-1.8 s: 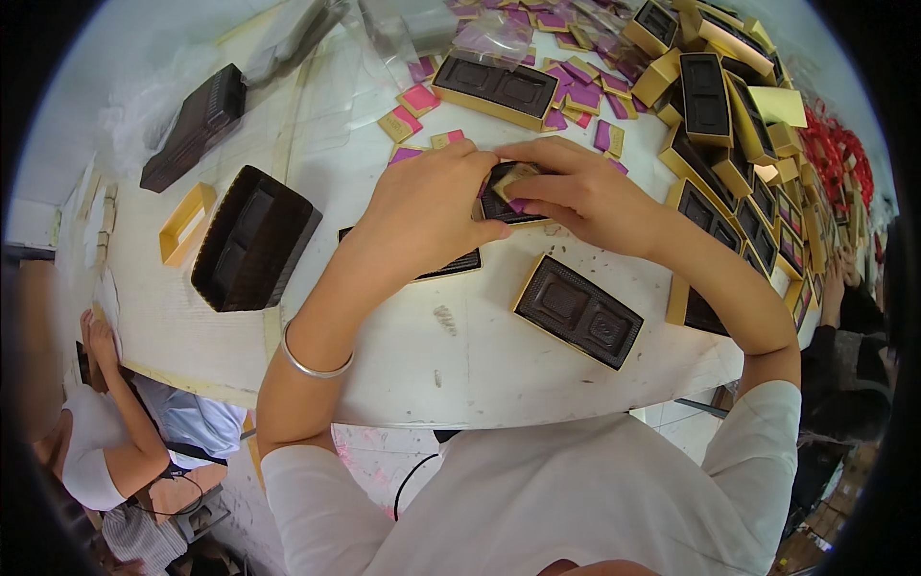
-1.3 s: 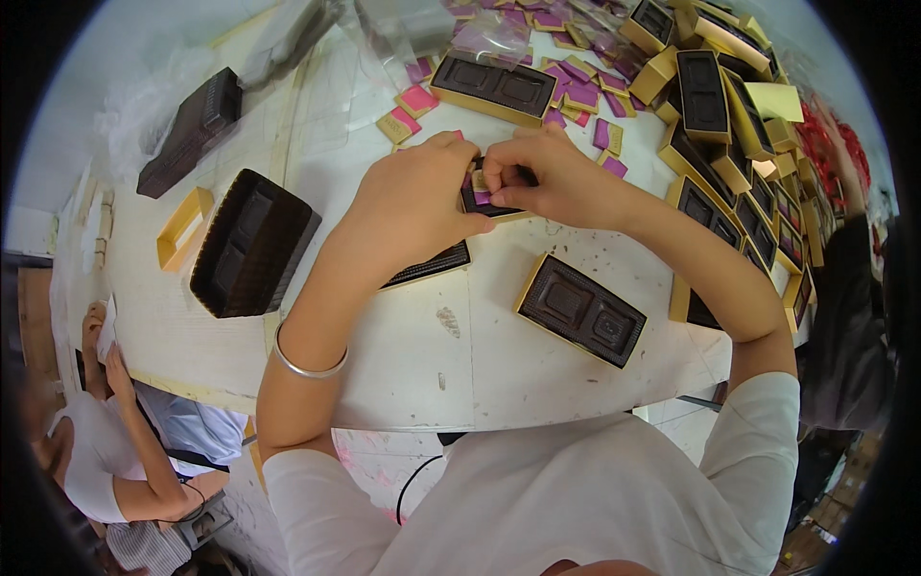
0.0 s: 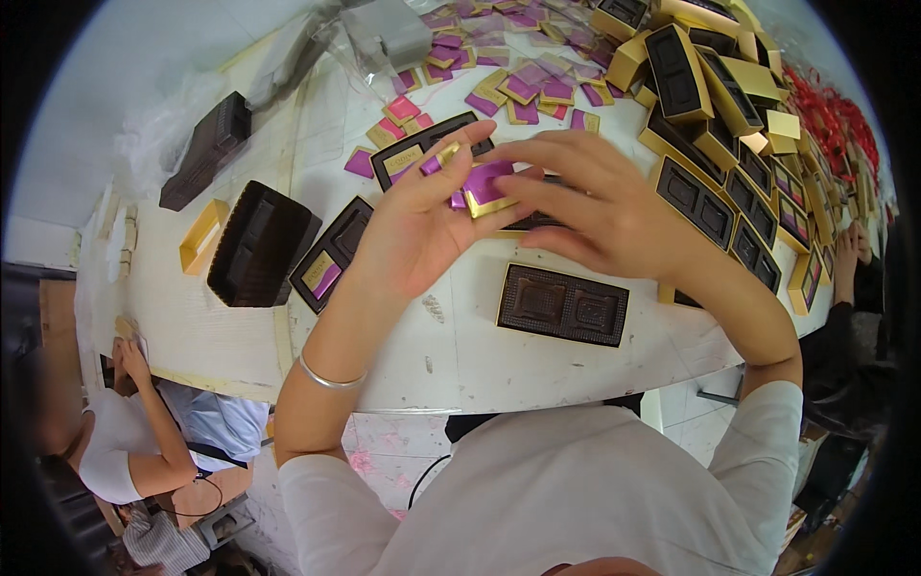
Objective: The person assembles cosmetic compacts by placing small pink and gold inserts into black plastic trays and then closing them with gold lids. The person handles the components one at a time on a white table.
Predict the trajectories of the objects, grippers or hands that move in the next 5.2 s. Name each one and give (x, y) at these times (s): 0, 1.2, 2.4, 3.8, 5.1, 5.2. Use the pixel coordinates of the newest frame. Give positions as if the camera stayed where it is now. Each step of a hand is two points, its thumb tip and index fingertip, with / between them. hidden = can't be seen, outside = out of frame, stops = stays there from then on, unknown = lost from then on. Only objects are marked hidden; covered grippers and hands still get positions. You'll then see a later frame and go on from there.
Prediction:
gold box with black tray: (563, 304) (563, 304) (563, 304) (489, 301) (469, 278) (469, 278)
purple and gold square insert: (489, 189) (487, 288) (530, 223) (494, 196) stops
purple and gold square insert: (440, 163) (440, 275) (476, 273) (481, 305) (453, 291) (453, 291)
left hand: (458, 145)/(490, 131) (481, 234)/(492, 246) (483, 196)/(532, 216) (475, 341)/(448, 276) (535, 300)/(567, 238) (549, 305)/(582, 244)
right hand: (533, 230)/(524, 187) (531, 276)/(515, 261) (527, 216)/(505, 198) (502, 306)/(509, 296) (575, 396)/(584, 346) (583, 390)/(587, 344)

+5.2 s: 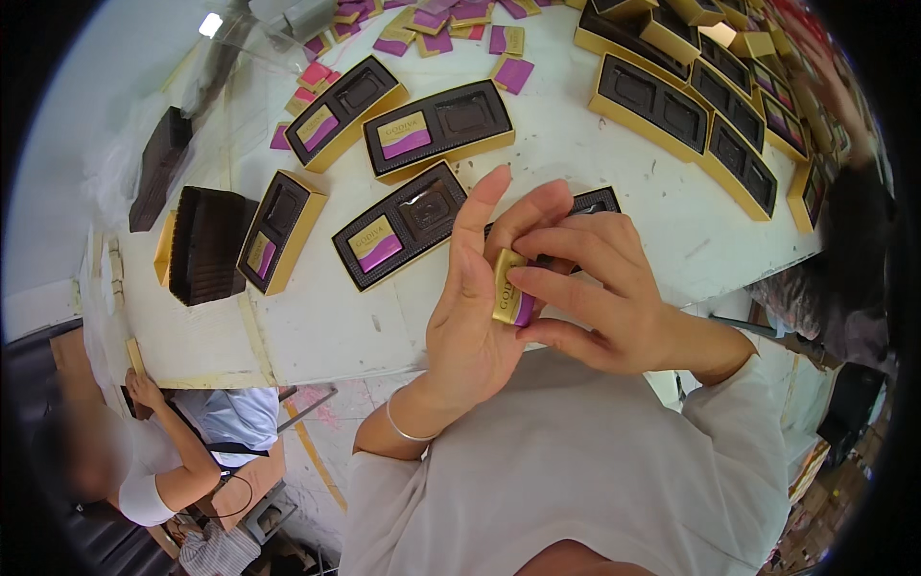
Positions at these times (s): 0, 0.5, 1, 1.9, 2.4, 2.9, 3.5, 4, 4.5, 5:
gold box with black tray: (561, 220) (548, 241) (539, 243) stops
gold box with black tray: (649, 105) (649, 105) (649, 105) (649, 105) (649, 105) (649, 103) (620, 120) (612, 115) (603, 109) (603, 109)
purple and gold square insert: (515, 289) (525, 262) (509, 253) stops
purple and gold square insert: (511, 73) (511, 73) (511, 73) (519, 67) (686, 106) (654, 102) (588, 115) hidden hidden hidden
purple and gold square insert: hidden hidden hidden (468, 40) hidden hidden hidden (694, 110) (755, 156) (710, 155)
left hand: (449, 242)/(498, 166) (507, 296)/(501, 261) (516, 294)/(508, 267) (478, 50)/(455, 25) (468, 44)/(469, 29) (593, 96)/(610, 64) (553, 116)/(564, 82) (687, 100)/(675, 78) (754, 139)/(740, 141) (690, 176)/(709, 112)
right hand: (535, 335)/(523, 281) (545, 294)/(531, 257) (531, 208)/(531, 200) (536, 91)/(531, 61) (709, 97)/(672, 81) (654, 102)/(645, 88) (598, 126)/(608, 119) (690, 168)/(716, 103) (754, 178)/(778, 126) (723, 179)/(719, 158)

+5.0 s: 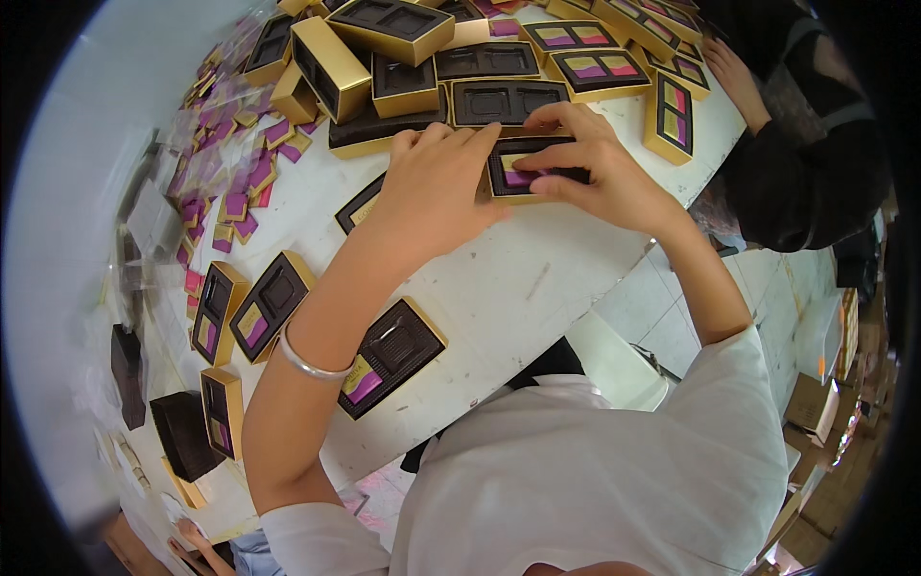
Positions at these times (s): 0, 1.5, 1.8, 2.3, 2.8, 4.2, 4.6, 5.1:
gold box with black tray: (541, 167) (453, 271) stops
gold box with black tray: (330, 68) (330, 68) (330, 68) (324, 64) (289, 216) (251, 258) (282, 243) (285, 233)
purple and gold square insert: (522, 170) (427, 288) stops
purple and gold square insert: hidden hidden hidden (200, 272) (191, 277) (247, 261) (266, 257) (261, 256)
left hand: (503, 211)/(494, 130) (67, 371)/(67, 334) (88, 316)/(100, 278) (176, 272)/(187, 226) (174, 274)/(179, 240) (216, 259)/(202, 233) (247, 269)/(246, 248) (217, 260)/(212, 239)
right hand: (548, 185)/(529, 169) (232, 228)/(225, 213) (205, 189)/(209, 178) (279, 91)/(261, 34) (280, 213)/(277, 195) (257, 259)/(242, 261) (257, 253)/(256, 245) (264, 215)/(253, 195)

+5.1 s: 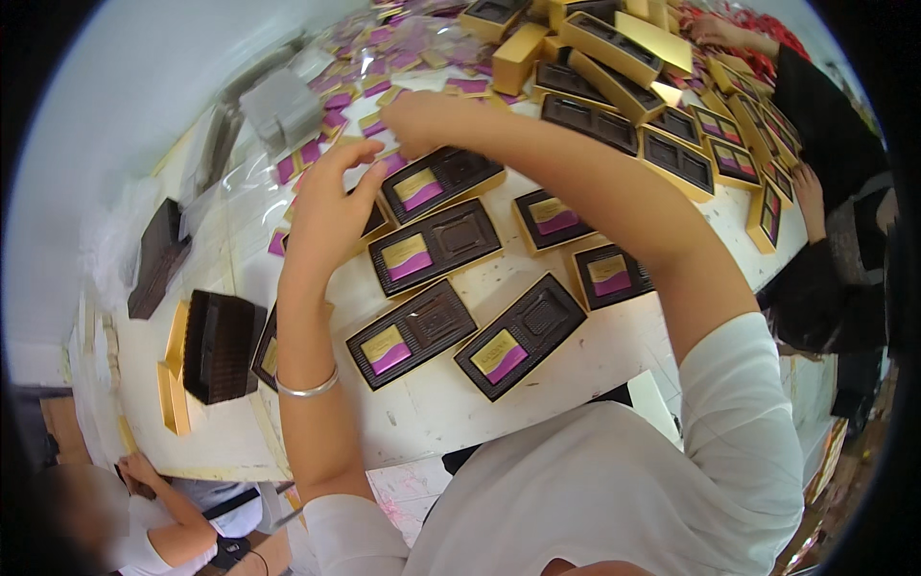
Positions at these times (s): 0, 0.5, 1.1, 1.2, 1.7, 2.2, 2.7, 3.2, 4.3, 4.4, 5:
gold box with black tray: (590, 127) (590, 127) (592, 151) (598, 157) (598, 158) (592, 156) (600, 153) (607, 166) stops
gold box with black tray: (676, 163) (676, 163) (676, 163) (676, 163) (676, 163) (676, 163) (676, 163) hidden (681, 165) (672, 165) (683, 194)
purple and gold square insert: hidden (575, 113) (575, 139) (583, 147) (579, 150) (581, 150) (584, 159) stops
purple and gold square insert: hidden hidden hidden hidden hidden hidden hidden hidden (681, 160) (664, 159) (672, 188)
left hand: (378, 166)/(376, 145) (370, 156)/(366, 138) (497, 175)/(495, 136) (549, 168)/(551, 131) (555, 169)/(554, 158) (562, 167)/(556, 131) (544, 93)/(534, 81) (100, 143)/(162, 117) (646, 175)/(642, 151) (641, 182)/(644, 158) (633, 190)/(634, 157)
right hand: (414, 155)/(404, 132) (586, 125)/(572, 110) (593, 167)/(576, 141) (601, 175)/(586, 149) (598, 182)/(580, 153) (602, 159)/(595, 149) (603, 152)/(598, 148) (448, 124)/(431, 104) (681, 179)/(674, 155) (670, 174)/(665, 161) (675, 192)/(677, 190)

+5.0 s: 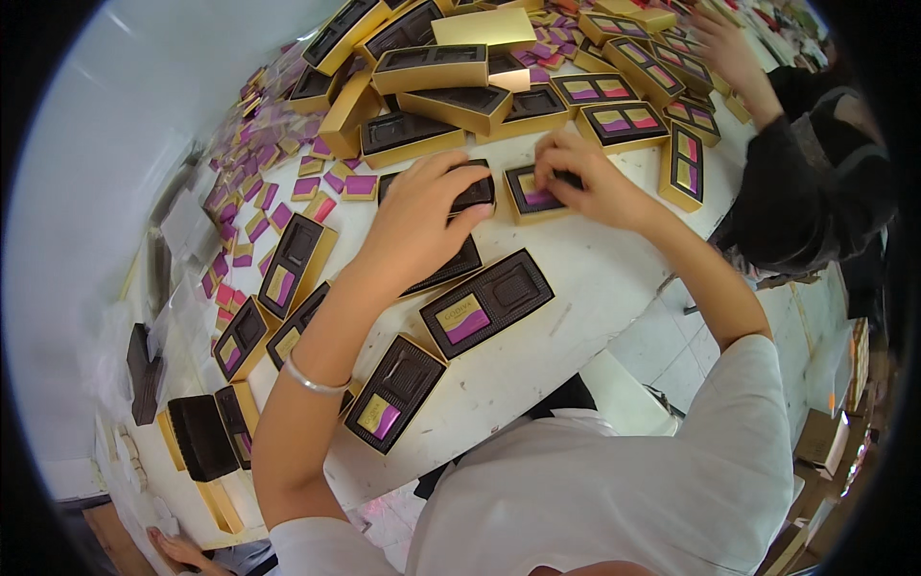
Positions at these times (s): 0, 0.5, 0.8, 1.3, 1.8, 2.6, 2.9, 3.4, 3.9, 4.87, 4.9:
gold box with black tray: (554, 189) (577, 227) stops
purple and gold square insert: (535, 189) (555, 232) stops
pink and gold square insert: hidden hidden hidden (570, 17) (575, 210) (616, 192) (629, 198) (598, 220) stops
pink and gold square insert: (319, 207) (319, 207) (319, 207) (319, 207) (319, 207) (319, 207) (319, 207) hidden hidden (526, 303) (524, 309)
left hand: (483, 213)/(479, 175) (448, 238)/(444, 193) (404, 250)/(403, 204) (418, 228)/(420, 200) (569, 215)/(578, 211) (609, 176)/(600, 213) (625, 216)/(600, 229) (383, 166)/(373, 150) (339, 205)/(320, 186) (519, 319)/(516, 303) (516, 320)/(514, 304)
right hand: (551, 187)/(550, 185) (562, 74)/(561, 64) (531, 54)/(520, 38) (570, 23)/(557, 19) (580, 256)/(570, 209) (605, 249)/(620, 183) (635, 223)/(632, 176) (613, 226)/(606, 219) (624, 204)/(618, 186) (612, 179)/(611, 162) (611, 166)/(610, 151)

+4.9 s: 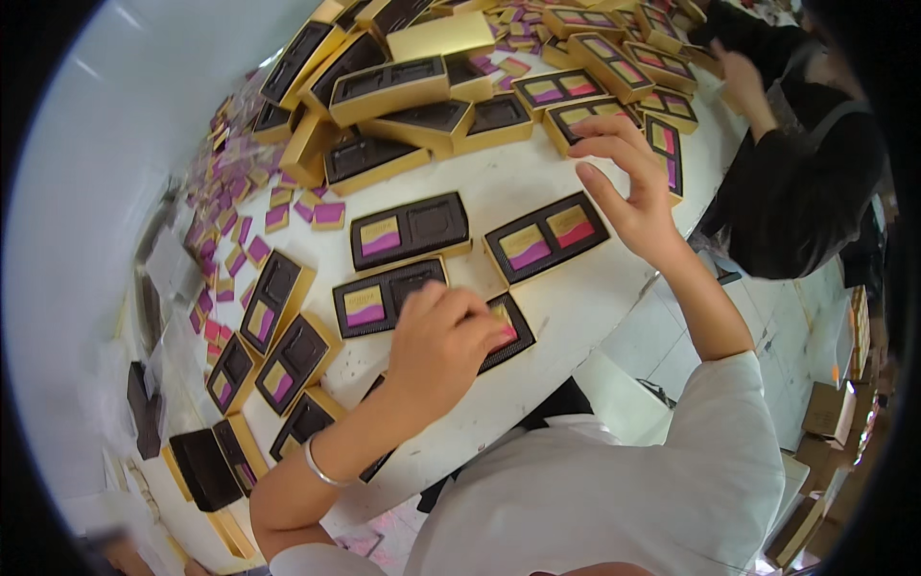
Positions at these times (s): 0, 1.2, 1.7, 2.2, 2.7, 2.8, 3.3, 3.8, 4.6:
bunch of pink and gold inserts: hidden hidden hidden outside (333, 315) (341, 323) (345, 346) (401, 400) (311, 379)
pink and gold square insert: hidden hidden hidden outside (299, 269) (309, 279) (352, 303) (464, 410) (447, 204)
left hand: (494, 338)/(490, 323) (221, 424)/(220, 424) (233, 440)/(235, 436) (297, 291)/(329, 244) (277, 256)/(322, 231) (272, 266)/(319, 237) (315, 286)/(359, 283) (381, 367)/(420, 378) (274, 338)/(321, 349)
right hand: (580, 170)/(577, 154) (514, 4)/outside (505, 5)/(496, 3) outside (350, 295)/(301, 294) (333, 278)/(292, 281) (352, 323)/(316, 286) (462, 432)/(450, 403) (449, 202)/(449, 191)

